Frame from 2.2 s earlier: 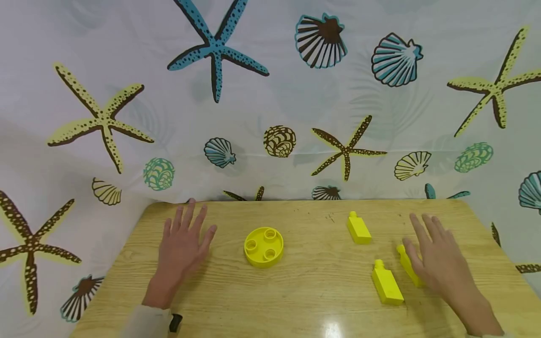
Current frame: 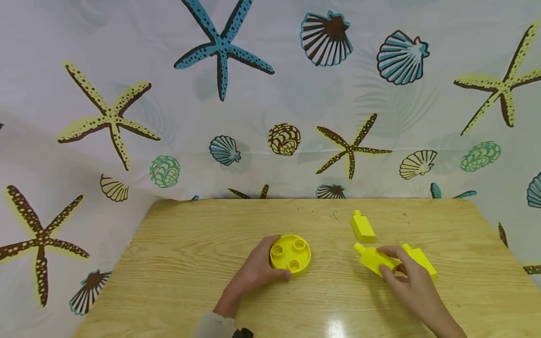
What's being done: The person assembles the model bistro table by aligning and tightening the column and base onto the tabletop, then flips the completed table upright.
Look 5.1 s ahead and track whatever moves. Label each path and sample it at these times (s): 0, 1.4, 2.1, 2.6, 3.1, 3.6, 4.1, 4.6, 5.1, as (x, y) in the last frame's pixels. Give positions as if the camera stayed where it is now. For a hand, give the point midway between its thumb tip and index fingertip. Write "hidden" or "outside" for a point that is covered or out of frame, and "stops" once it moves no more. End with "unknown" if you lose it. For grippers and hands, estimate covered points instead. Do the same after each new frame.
round yellow tabletop with three sockets: (290, 254) (307, 266) (307, 272) stops
yellow rectangular leg with threaded tip: (376, 260) (339, 245) (330, 254) (329, 256) (326, 258) (326, 259) (326, 262) (324, 264) (322, 264)
left hand: (271, 245) (287, 253) (288, 258) stops
right hand: (352, 247) (323, 231) (313, 238) (312, 241) (308, 244) (311, 244) (310, 250) stops

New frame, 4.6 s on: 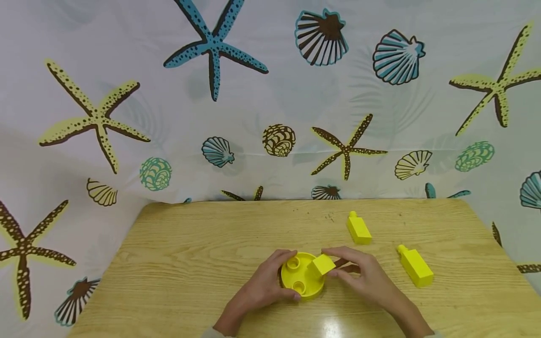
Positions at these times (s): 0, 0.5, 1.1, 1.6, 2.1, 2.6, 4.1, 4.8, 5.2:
yellow rectangular leg with threaded tip: (320, 268) (319, 267) (317, 267) (316, 267) (314, 266) (313, 263) (321, 251) (326, 260) (326, 263)
right hand: (306, 251) (306, 253) (297, 253) (298, 253) (297, 251) (298, 250) (303, 238) (311, 244) (311, 250)

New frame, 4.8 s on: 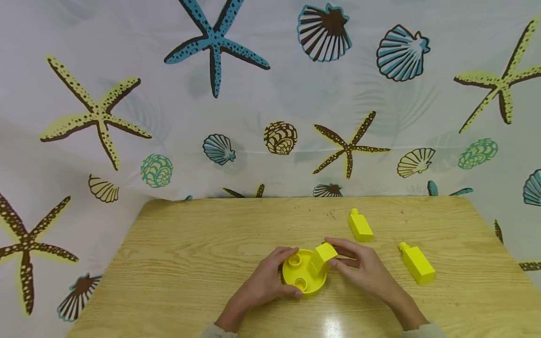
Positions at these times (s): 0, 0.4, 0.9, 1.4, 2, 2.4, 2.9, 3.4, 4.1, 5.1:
round yellow tabletop with three sockets: (304, 272) (303, 273) (304, 272) (304, 272) (303, 274) (304, 275) (303, 273) (301, 268) (297, 262) (302, 261)
yellow rectangular leg with threaded tip: (322, 258) (322, 261) (323, 260) (323, 260) (322, 261) (323, 261) (323, 259) (321, 260) (308, 267) (299, 268)
yellow rectangular leg with threaded tip: (418, 263) (418, 263) (418, 263) (418, 263) (418, 263) (418, 263) (418, 261) (414, 262) (386, 250) (357, 237)
left hand: (285, 258) (284, 259) (285, 259) (286, 258) (285, 254) (299, 247) (315, 246) (312, 248) (298, 253) (291, 258)
right hand: (308, 242) (308, 247) (306, 248) (308, 247) (315, 242) (352, 239) (381, 246) (388, 254) (363, 237) (340, 221)

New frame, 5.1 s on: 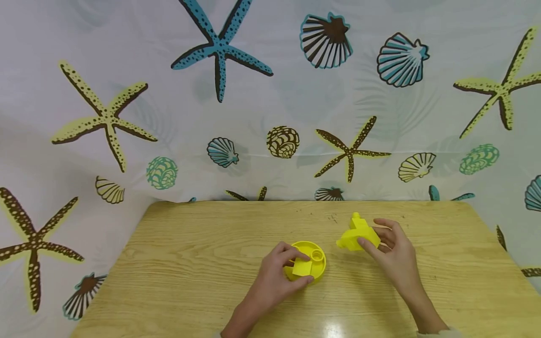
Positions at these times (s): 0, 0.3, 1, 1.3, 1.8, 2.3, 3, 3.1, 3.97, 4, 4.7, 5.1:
yellow rectangular leg with threaded tip: (301, 269) (297, 267) (290, 261) stops
yellow rectangular leg with threaded tip: (358, 239) (356, 240) (342, 244) (334, 250) (327, 257) (326, 259) (324, 260) (324, 261) (322, 265) (322, 265) (317, 266) (315, 264)
left hand: (293, 259) (286, 255) (276, 247) stops
right hand: (341, 223) (338, 224) (326, 230) (319, 236) (311, 242) (306, 247) (306, 248) (306, 249) (309, 249) (309, 249) (302, 253) (295, 253)

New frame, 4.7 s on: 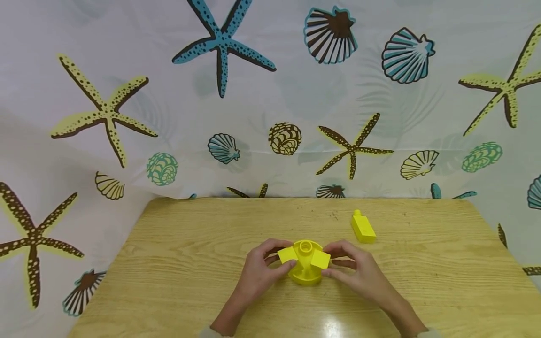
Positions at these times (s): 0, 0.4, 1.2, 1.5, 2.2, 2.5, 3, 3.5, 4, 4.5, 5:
right hand: (303, 251) (297, 250) (298, 248) (299, 247) (297, 242) (298, 241) (302, 240) (301, 243) (309, 246) (307, 251) (308, 251)

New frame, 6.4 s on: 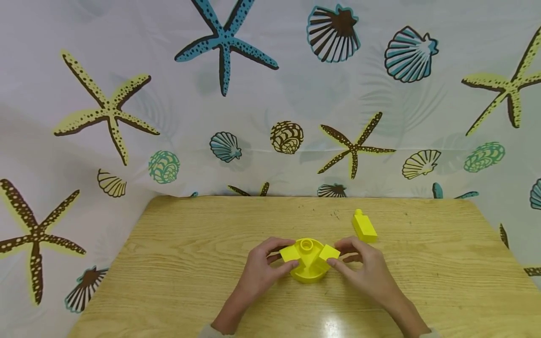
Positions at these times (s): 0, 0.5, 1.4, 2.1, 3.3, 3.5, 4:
yellow rectangular leg with threaded tip: (292, 257) (292, 257) (290, 253) (287, 240) (295, 228) (297, 228) (300, 226)
yellow rectangular leg with threaded tip: (326, 258) (326, 258) (326, 257) (315, 261) (299, 258) (298, 258) (295, 254)
yellow rectangular leg with threaded tip: (364, 226) (364, 226) (364, 226) (365, 229) (357, 234) (355, 235) (348, 238)
left hand: (281, 243) (293, 245) (314, 244) (303, 247) (292, 249) (289, 248) (279, 242)
right hand: (311, 245) (339, 228) (344, 222) (350, 218) (341, 221) (337, 225) (333, 228)

